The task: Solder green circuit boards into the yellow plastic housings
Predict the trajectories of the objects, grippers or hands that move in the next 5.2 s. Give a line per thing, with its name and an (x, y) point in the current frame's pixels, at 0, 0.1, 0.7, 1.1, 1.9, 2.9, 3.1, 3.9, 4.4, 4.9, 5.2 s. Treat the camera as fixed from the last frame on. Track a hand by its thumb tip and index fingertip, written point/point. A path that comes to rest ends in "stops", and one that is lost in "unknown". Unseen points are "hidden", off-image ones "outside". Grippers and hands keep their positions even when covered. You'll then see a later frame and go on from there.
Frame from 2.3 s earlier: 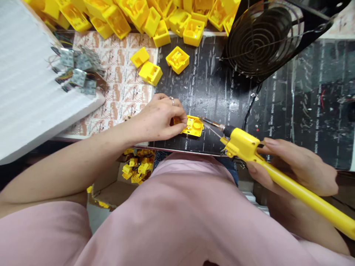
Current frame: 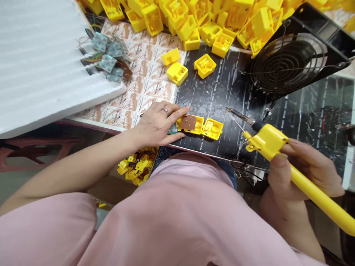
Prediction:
yellow soldering gun: (269, 143) (268, 142) (270, 127) (262, 91) (249, 32) (247, 109) (250, 114) (227, 110) (240, 111) (241, 109) (244, 102)
yellow plastic housing: (171, 57) (171, 57) (171, 57) (178, 60) (190, 65) (201, 116) (202, 122) (206, 126) stops
yellow plastic housing: (177, 73) (177, 73) (177, 73) (186, 70) (158, 103) (158, 103) (158, 103) (189, 121) stops
yellow plastic housing: (205, 66) (205, 66) (205, 66) (205, 66) (221, 72) (223, 128) (225, 131) (218, 133) (221, 131) (220, 131) (227, 132)
green circuit board with wires: hidden hidden hidden hidden hidden hidden hidden hidden hidden outside (193, 114)
left hand: (184, 134)/(189, 109) (186, 132)/(189, 111) (179, 112)/(185, 86) (191, 82)/(195, 77) (191, 66)/(191, 60) (200, 124)/(202, 101) (199, 126)/(210, 109) (182, 125)/(198, 109) (118, 31)/(100, 32) outside (191, 105)/(184, 110)
right hand: (265, 152)/(295, 141) (264, 151)/(293, 140) (269, 155)/(301, 121) unknown

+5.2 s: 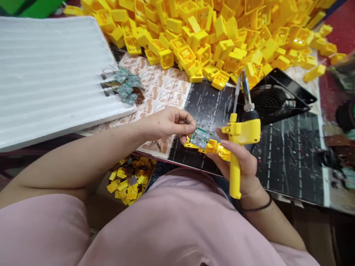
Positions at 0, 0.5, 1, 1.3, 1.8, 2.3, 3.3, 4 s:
yellow soldering gun: (242, 132) (252, 135) (237, 145) (219, 124) (228, 142) (238, 164) (236, 163) (239, 158)
yellow plastic housing: (191, 143) (191, 143) (191, 143) (191, 143) (191, 143) (199, 140) stops
green circuit board with wires: (200, 137) (216, 149) (200, 149) (187, 149) (175, 149) hidden hidden hidden
left hand: (199, 130)/(192, 133) (207, 146)/(211, 148) (209, 127)/(195, 129) (181, 130)/(177, 131) (184, 135)/(187, 137) (188, 138)/(188, 139) (188, 138)/(186, 140) (191, 134)/(189, 137)
right hand: (213, 153)/(216, 145) (217, 154)/(234, 148) (207, 165)/(218, 159) (197, 150)/(201, 136) unknown

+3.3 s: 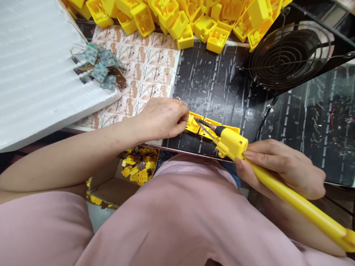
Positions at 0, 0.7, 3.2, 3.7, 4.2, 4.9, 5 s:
yellow soldering gun: (232, 145) (238, 139) hidden (238, 119) (228, 108) (302, 135) (318, 141)
yellow plastic housing: (231, 132) hidden hidden (223, 138) (222, 134) (229, 135) (229, 135)
green circuit board with wires: hidden hidden (94, 54) (102, 54) outside hidden hidden
left hand: (180, 121)/(179, 123) (182, 116)/(181, 119) outside (104, 58)/(106, 57) outside (180, 114)/(181, 120) (181, 114)/(181, 120)
right hand: (230, 157)/(234, 156) (236, 154)/(254, 138) unknown

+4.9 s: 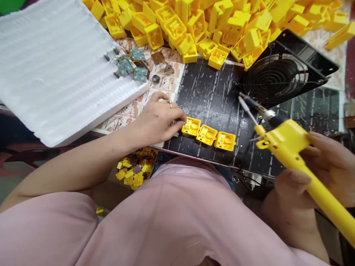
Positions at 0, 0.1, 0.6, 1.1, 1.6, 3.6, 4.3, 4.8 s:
yellow soldering gun: (287, 143) (299, 149) (255, 157) (235, 155) (247, 154) (265, 150) (244, 121) (298, 89)
yellow plastic housing: (191, 126) (192, 126) (206, 135) (207, 135) (207, 136) hidden (186, 123) hidden
yellow plastic housing: (226, 141) (226, 141) (226, 141) (226, 141) (226, 141) (226, 141) (219, 136) (224, 140)
green circuit board with wires: hidden hidden hidden hidden hidden hidden (194, 81) (235, 113)
left hand: (183, 120)/(183, 125) (184, 120)/(183, 125) (200, 125)/(196, 129) (199, 124)/(195, 127) (201, 124)/(199, 122) (197, 134)/(192, 137) (196, 74)/(196, 76) (236, 142)/(237, 123)

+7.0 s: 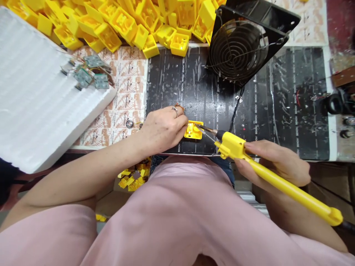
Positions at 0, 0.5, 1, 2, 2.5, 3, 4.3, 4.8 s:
yellow soldering gun: (232, 146) (223, 147) (235, 146) (222, 144) (229, 143) (236, 142) (244, 141) (249, 116)
left hand: (185, 123)/(182, 126) (184, 122)/(180, 126) (184, 123)/(180, 127) (183, 122)/(180, 126) (185, 122)/(178, 127) (186, 124)/(182, 127) (188, 128)/(181, 134) (174, 50)/(174, 53)
right hand: (230, 157)/(240, 146) (225, 163)/(234, 166) (236, 160)/(238, 164) (223, 157)/(234, 160) unknown

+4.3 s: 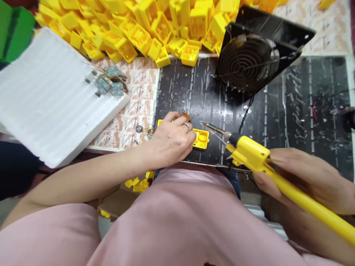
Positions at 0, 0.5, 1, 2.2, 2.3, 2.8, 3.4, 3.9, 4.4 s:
yellow soldering gun: (250, 154) (256, 130) (261, 115) (299, 132) (300, 133) (235, 145) (240, 144) (243, 143) (253, 137)
yellow plastic housing: (190, 54) (191, 52) (206, 117) (205, 122) stops
left hand: (193, 136)/(186, 141) (185, 60)/(184, 62) (188, 117)/(194, 125) (190, 122)/(189, 126) (191, 122)/(189, 127) (191, 123)/(189, 127) (191, 123)/(189, 126) (191, 123)/(189, 125) (193, 121)/(191, 123)
right hand: (249, 170)/(259, 159) (244, 161)/(260, 137) (235, 140)/(227, 136) unknown

